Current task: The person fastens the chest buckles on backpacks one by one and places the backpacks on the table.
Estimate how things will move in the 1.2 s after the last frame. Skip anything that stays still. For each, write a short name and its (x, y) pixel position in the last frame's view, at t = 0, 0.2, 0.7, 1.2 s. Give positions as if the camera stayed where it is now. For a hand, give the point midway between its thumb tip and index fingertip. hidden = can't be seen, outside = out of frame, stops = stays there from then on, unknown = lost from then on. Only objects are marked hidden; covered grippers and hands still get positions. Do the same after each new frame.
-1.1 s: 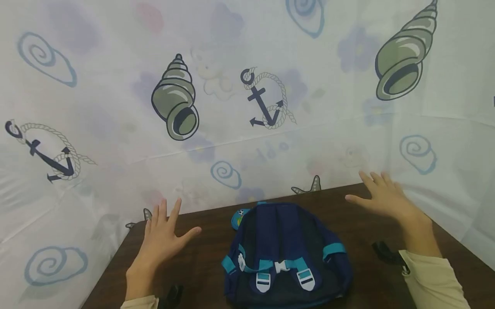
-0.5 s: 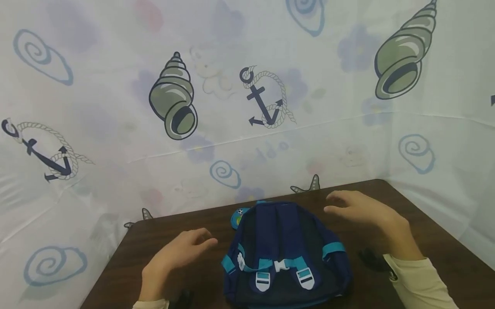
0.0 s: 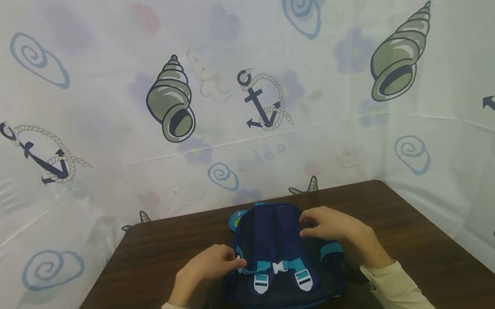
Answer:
left hand: (233, 267) (236, 268) (237, 271) (249, 248)
right hand: (293, 230) (286, 244) (278, 271) (278, 248)

